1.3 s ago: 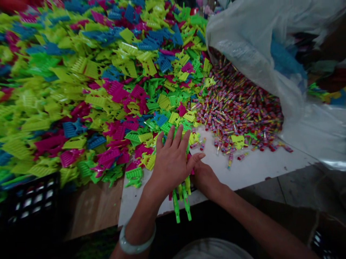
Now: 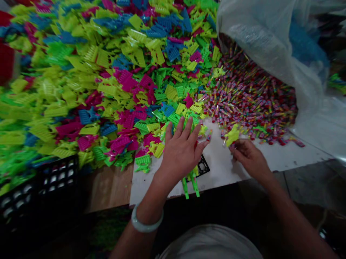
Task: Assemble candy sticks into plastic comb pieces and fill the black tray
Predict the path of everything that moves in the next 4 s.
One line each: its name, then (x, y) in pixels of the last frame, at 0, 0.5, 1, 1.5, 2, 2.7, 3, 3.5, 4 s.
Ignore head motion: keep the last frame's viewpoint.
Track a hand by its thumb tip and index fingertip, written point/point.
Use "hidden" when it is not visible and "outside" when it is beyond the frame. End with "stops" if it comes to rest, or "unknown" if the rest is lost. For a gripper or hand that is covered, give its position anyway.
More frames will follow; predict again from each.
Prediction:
yellow plastic comb piece: (232, 135) (212, 168) (201, 177) (196, 178) (198, 177) hidden hidden hidden hidden
black perforated tray of combs: (190, 160) (190, 160) (190, 160) (190, 160) (186, 165) (163, 191) (145, 195) hidden hidden
left hand: (208, 144)/(202, 126) (204, 142)/(201, 127) (202, 142)/(200, 129) (200, 142)/(200, 128) (202, 143)/(201, 130) (175, 186)/(179, 162) (171, 201)/(177, 178) unknown
right hand: (233, 148)/(235, 146) (200, 174)/(198, 177) (201, 176)/(193, 177) (196, 178)/(189, 176) (202, 177)/(193, 175) (181, 226)/(172, 222) (183, 147)/(176, 146) (147, 152)/(142, 145) (184, 128)/(182, 124)

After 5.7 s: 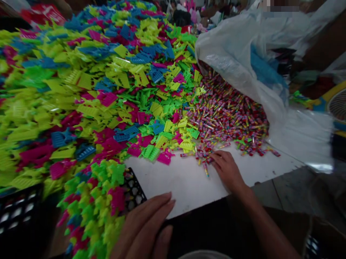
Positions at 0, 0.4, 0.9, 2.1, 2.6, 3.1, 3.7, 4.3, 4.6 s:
green plastic comb piece: (241, 141) (241, 141) (241, 141) (189, 185) (191, 187) (192, 191) (188, 192) (191, 196) (193, 194)
colorful candy stick: hidden hidden hidden (205, 167) (197, 176) (194, 180) hidden hidden hidden
left hand: (171, 219)/(178, 194) (191, 200)/(194, 187) (185, 201)/(190, 192) (184, 180)/(186, 183) (188, 184)/(188, 184) (190, 187)/(189, 189) (187, 187)/(183, 190) (191, 190)/(188, 194) (192, 187)/(191, 191)
right hand: (214, 162)/(209, 157) (239, 141)/(250, 136) (248, 140)/(244, 136) (208, 164)/(205, 161) (200, 180)/(194, 173) (199, 184)/(189, 181) (184, 208)/(185, 183) (190, 208)/(187, 187) (192, 207)/(189, 183)

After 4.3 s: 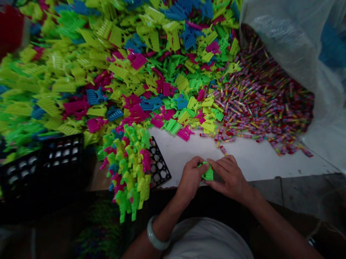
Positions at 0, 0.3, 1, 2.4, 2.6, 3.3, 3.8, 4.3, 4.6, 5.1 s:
green plastic comb piece: (208, 171) (210, 170) (267, 130) stops
yellow plastic comb piece: hidden hidden hidden (201, 156) (198, 155) (204, 155) (231, 137) (271, 117) stops
colorful candy stick: hidden hidden (218, 142) (213, 156) (209, 156) (213, 154) hidden hidden hidden hidden
left hand: (210, 165)/(206, 168) (211, 163)/(208, 166) (204, 139)/(204, 132) (205, 153)/(202, 155) (203, 152)/(200, 155) (205, 152)/(205, 157) (206, 148)/(208, 148) (198, 143)/(196, 136) (194, 138)/(190, 134) (192, 141)/(185, 134)
right hand: (207, 180)/(207, 162) (208, 180)/(209, 159) (219, 137)/(218, 135) (214, 158)/(210, 156) (211, 159)/(207, 159) (204, 165)/(212, 142) (223, 153)/(231, 134) (211, 121)/(212, 105) (202, 147)/(194, 133) (227, 150)/(226, 141)

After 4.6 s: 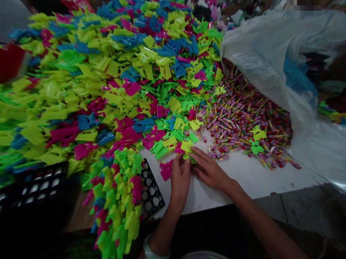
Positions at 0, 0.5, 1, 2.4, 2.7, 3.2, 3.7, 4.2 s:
green plastic comb piece: hidden (191, 160) (192, 166) (192, 182) stops
colorful candy stick: hidden (221, 162) (228, 161) (204, 178) (204, 176) hidden hidden hidden
left hand: (189, 159)/(184, 154) (186, 162)/(180, 154) (192, 168)/(182, 156) (193, 177)/(193, 177) (194, 176)/(193, 177) (191, 177)/(191, 179) (190, 177)/(188, 182) (193, 177)/(192, 180)
right hand: (198, 168)/(188, 155) (222, 168)/(220, 159) (229, 165)/(227, 161) (206, 183)/(199, 178) (206, 181)/(201, 175) (196, 194)/(197, 179) (193, 195)/(196, 180) (194, 195)/(195, 174)

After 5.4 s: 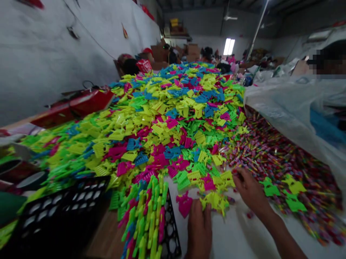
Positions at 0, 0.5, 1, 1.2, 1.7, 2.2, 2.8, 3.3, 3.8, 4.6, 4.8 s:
yellow plastic comb piece: hidden hidden hidden hidden (216, 205) (223, 231) (223, 231) (221, 234) (223, 232) (285, 180) (285, 180)
colorful candy stick: hidden hidden hidden hidden (232, 204) (234, 248) (236, 224) (232, 228) hidden hidden hidden
right hand: (232, 176)/(231, 174) (197, 94)/(199, 92) (207, 128)/(207, 125) (210, 148)/(207, 143) (231, 209)/(227, 205) (235, 246)/(227, 237) (238, 232)/(229, 221) (236, 236)/(226, 226) (224, 252)/(228, 213) (236, 202)/(230, 195) (243, 203)/(240, 197)

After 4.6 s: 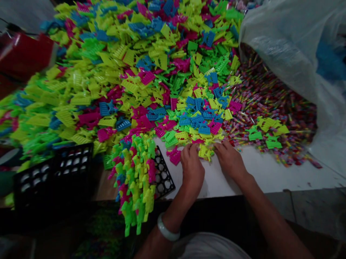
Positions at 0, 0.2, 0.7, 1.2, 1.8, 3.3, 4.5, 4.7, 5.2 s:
yellow plastic comb piece: (206, 151) (206, 151) (205, 160) (263, 125) stops
blue plastic comb piece: hidden hidden hidden hidden (205, 165) (199, 176) (211, 177) (252, 138) (252, 138)
pink plastic comb piece: (174, 155) (174, 155) (174, 155) (174, 155) (174, 155) (174, 155) (174, 155) (176, 153) (195, 159)
colorful candy stick: hidden hidden hidden hidden (212, 158) (209, 169) hidden hidden hidden
left hand: (196, 157)/(199, 145) (192, 157)/(198, 148) (194, 156)/(196, 149) (197, 154)/(200, 149) (206, 157)/(206, 157) (204, 169)/(207, 172) (208, 166)/(210, 165) (191, 160)/(186, 149) (196, 166)/(197, 163)
right hand: (220, 150)/(215, 145) (225, 150)/(223, 145) (209, 157)/(217, 161) (216, 134)/(219, 127) (211, 168)/(205, 154) (212, 171)/(207, 173) (215, 184)/(220, 177) (246, 155)/(256, 144) (215, 159)/(214, 156)

